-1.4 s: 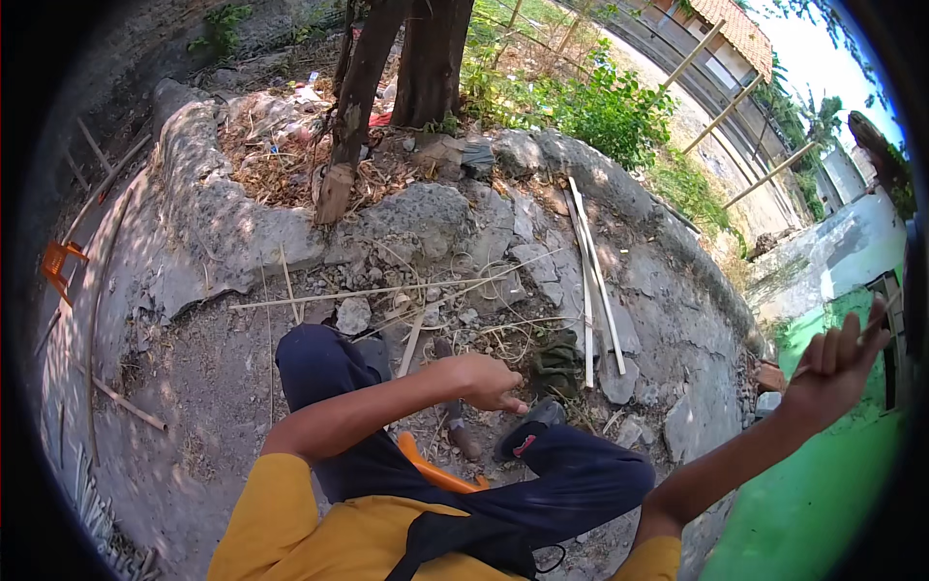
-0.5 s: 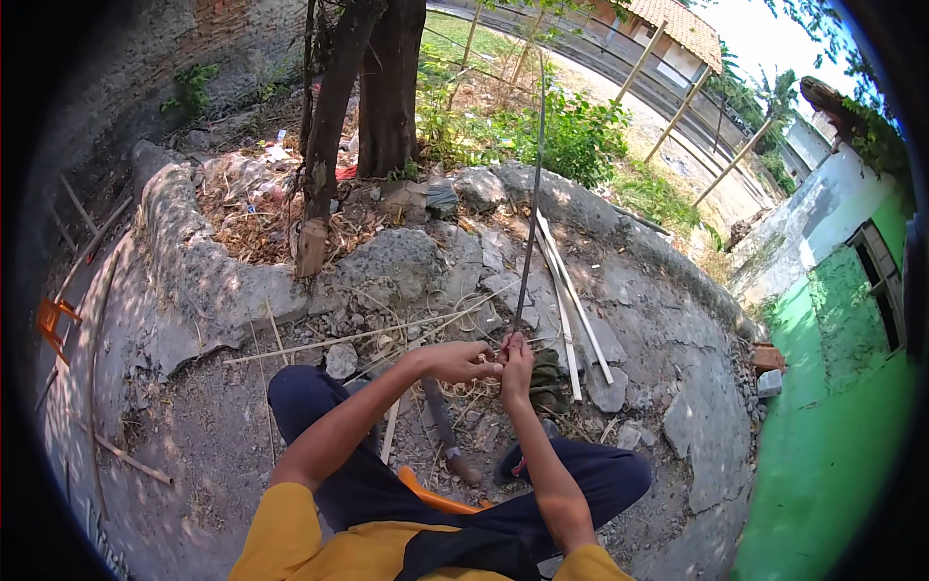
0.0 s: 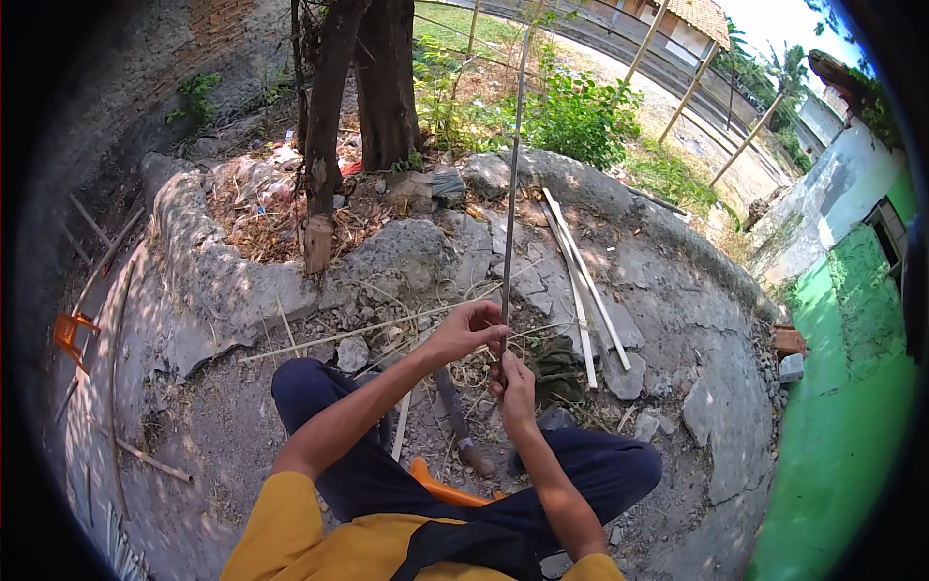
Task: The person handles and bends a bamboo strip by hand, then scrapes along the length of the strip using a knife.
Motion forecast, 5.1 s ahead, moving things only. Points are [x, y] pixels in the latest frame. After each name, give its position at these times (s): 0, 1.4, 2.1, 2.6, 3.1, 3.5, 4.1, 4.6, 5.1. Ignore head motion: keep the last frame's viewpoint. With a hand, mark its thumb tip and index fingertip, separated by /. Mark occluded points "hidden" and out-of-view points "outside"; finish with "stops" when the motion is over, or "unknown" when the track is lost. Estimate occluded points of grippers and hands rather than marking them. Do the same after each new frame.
long thin bamboo strip: [514, 177] [492, 217] [490, 218] [501, 219] [519, 220] [536, 225] [541, 247] [529, 259] [526, 263]
left hand: [505, 325]/[507, 318] [495, 319]/[501, 302] [494, 316]/[502, 299] [496, 315]/[506, 296] [493, 316]/[510, 294] [500, 322]/[512, 301] [516, 347]/[525, 333] [506, 349]/[518, 338] [502, 349]/[516, 335]

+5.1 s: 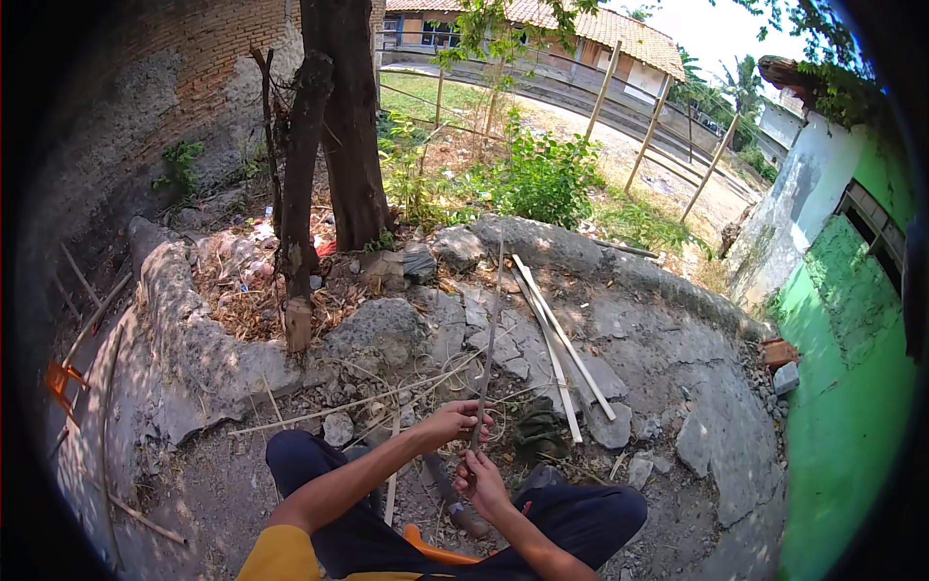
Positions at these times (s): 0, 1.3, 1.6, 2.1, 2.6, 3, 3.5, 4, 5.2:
long thin bamboo strip: [492, 334] [514, 293] [530, 251] [554, 247] [534, 283] [515, 237] [517, 237] [518, 261] [635, 212]
left hand: [478, 416]/[491, 403] [486, 420]/[496, 406] [487, 418]/[497, 407] [497, 413]/[504, 404] [505, 412]/[513, 404] [497, 407]/[504, 399] [502, 405]/[510, 392] [507, 419]/[515, 438] [513, 422]/[513, 444]
right hand: [470, 449]/[461, 453] [468, 451]/[458, 452] [468, 451]/[459, 453] [477, 446]/[468, 448] [484, 444]/[476, 447] [485, 437]/[476, 438] [498, 429]/[486, 437] [496, 432]/[496, 415] [505, 433]/[502, 416]

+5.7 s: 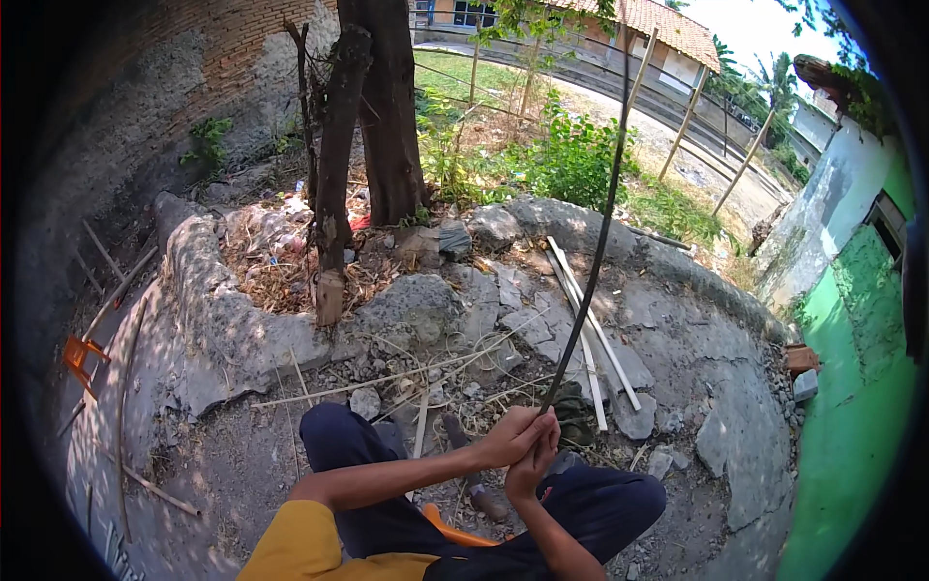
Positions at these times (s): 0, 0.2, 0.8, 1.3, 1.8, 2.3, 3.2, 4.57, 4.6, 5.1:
long thin bamboo strip: [604, 232] [541, 336] [595, 265] [561, 275] [600, 222] [607, 179] [561, 235] [554, 282] [558, 282] [564, 289]
left hand: [549, 402]/[548, 428] [545, 393]/[548, 419] [545, 413]/[544, 429] [536, 402]/[540, 406] [521, 350]/[538, 352] [524, 350]/[537, 368] [516, 350]/[528, 366] stops
right hand: [536, 416]/[535, 397] [532, 413]/[528, 400] [531, 427]/[523, 411] [519, 419]/[510, 407] [570, 362]/[554, 365] [592, 280]/[576, 281] [561, 306]/[544, 306] [556, 315]/[543, 309] [557, 315]/[544, 309] [563, 320]/[551, 315]

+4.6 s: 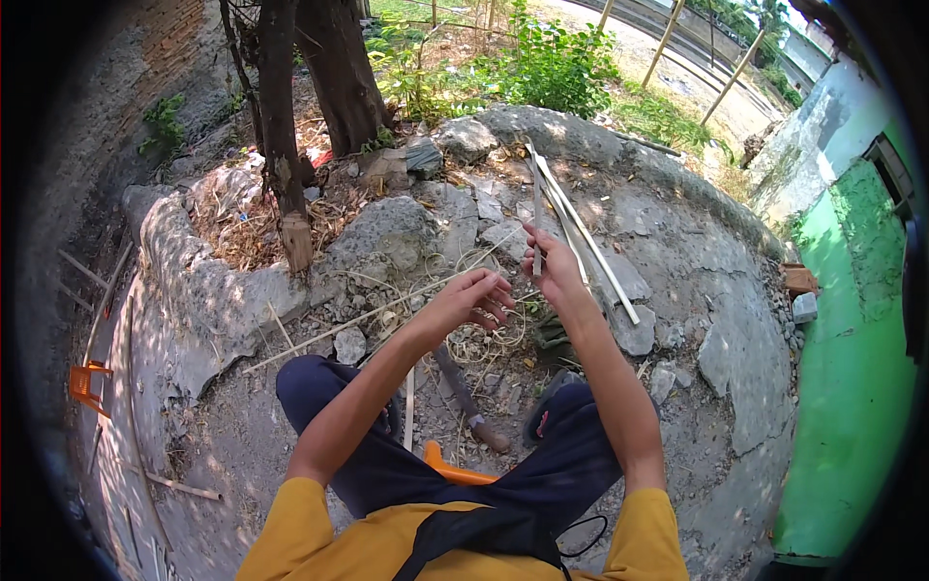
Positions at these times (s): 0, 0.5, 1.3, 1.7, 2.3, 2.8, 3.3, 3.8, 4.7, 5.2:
long thin bamboo strip: [536, 189] [545, 197] [548, 195] [545, 196] [602, 82] [833, 164] [568, 105] [422, 160] [400, 145] [404, 141]
left hand: [494, 270]/[508, 286] [493, 269]/[506, 285] [492, 267]/[505, 283] [491, 268]/[505, 284] [492, 267]/[505, 284] [491, 271]/[502, 287] [484, 257]/[485, 254] [432, 252]/[435, 234] [427, 272]/[431, 242] [438, 280]/[420, 253]
right hand: [538, 225]/[524, 220] [546, 231]/[532, 226] [546, 233]/[535, 228] [546, 232]/[534, 227] [578, 186]/[564, 177] [670, 187]/[638, 188] [540, 248]/[524, 260] [449, 321]/[438, 304] [478, 438]/[493, 424] [479, 439]/[493, 424]

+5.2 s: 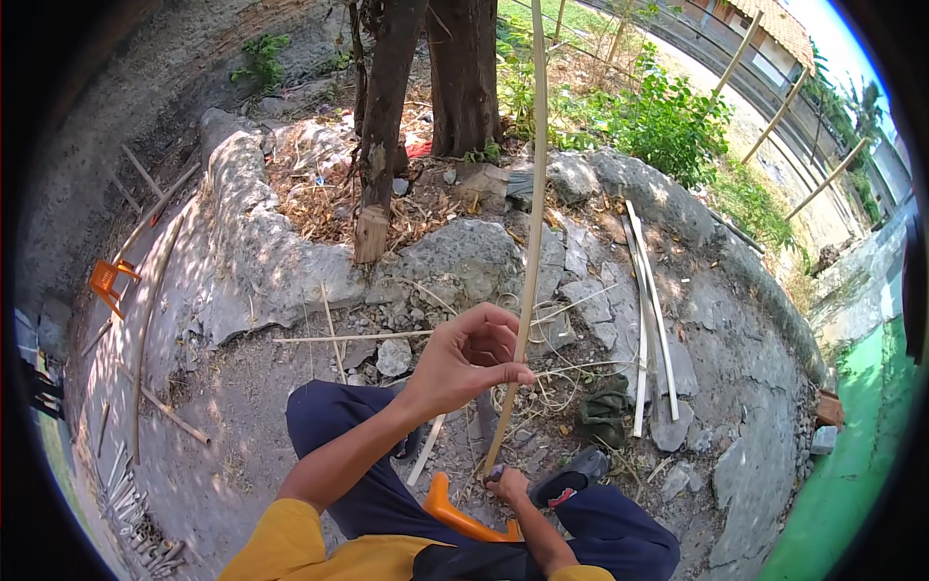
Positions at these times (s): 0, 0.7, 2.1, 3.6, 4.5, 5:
long thin bamboo strip: [539, 196] [542, 227] [619, 292] [610, 283] [604, 276] [591, 271]
long knife with wooden handle: [488, 428] [544, 428] [593, 417] [611, 409] stops
left hand: [530, 370]/[519, 332] [535, 369]/[519, 330] [573, 414]/[577, 381] [567, 401]/[579, 378] [557, 385]/[573, 374] [567, 388]/[569, 376]
right hand: [486, 481]/[504, 470] [547, 457]/[551, 460] [543, 462]/[564, 448] [552, 451]/[574, 446] stops

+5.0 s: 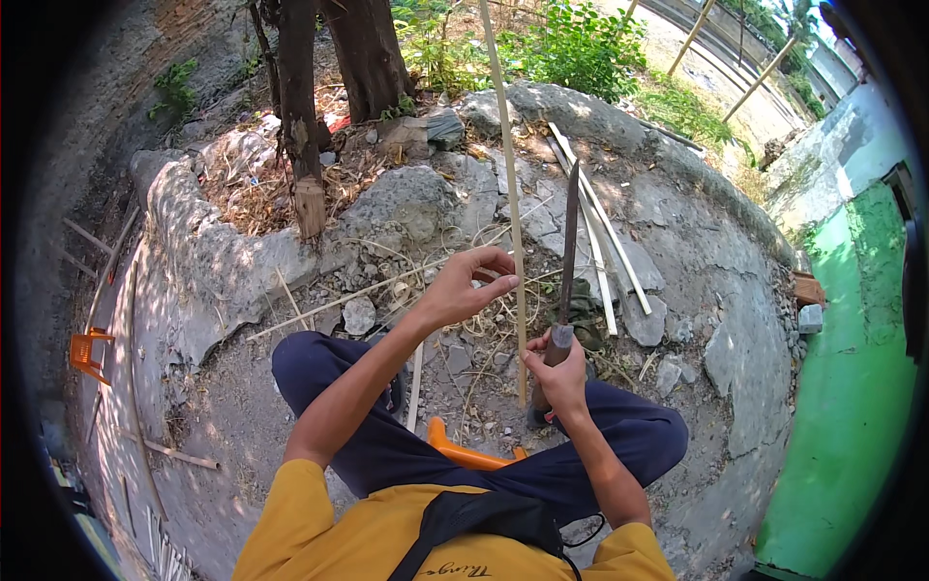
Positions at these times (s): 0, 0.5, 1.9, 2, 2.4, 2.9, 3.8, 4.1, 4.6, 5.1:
long thin bamboo strip: [509, 167] [505, 160] [627, 170] [630, 170] [574, 176] [490, 224] [453, 127] [482, 120] [475, 102] [502, 114]
long knife with wooden handle: [566, 286] [565, 289] [630, 259] [626, 261] [619, 265] [569, 261] [555, 278] [542, 276] [528, 269] [513, 274]
left hand: [515, 276]/[515, 267] [519, 282]/[511, 277] [520, 352]/[534, 345] [519, 352]/[532, 346] [509, 326]/[524, 283] [483, 230]/[485, 202] [451, 239]/[453, 227] [461, 250]/[463, 240] stops
right hand: [526, 350]/[545, 339] [524, 347]/[544, 337] [569, 311]/[583, 306] [567, 312]/[580, 307] [550, 315]/[566, 312] [510, 329]/[527, 326] [526, 342]/[534, 337] [518, 349]/[527, 342] [509, 356]/[520, 347] [503, 369]/[509, 355]

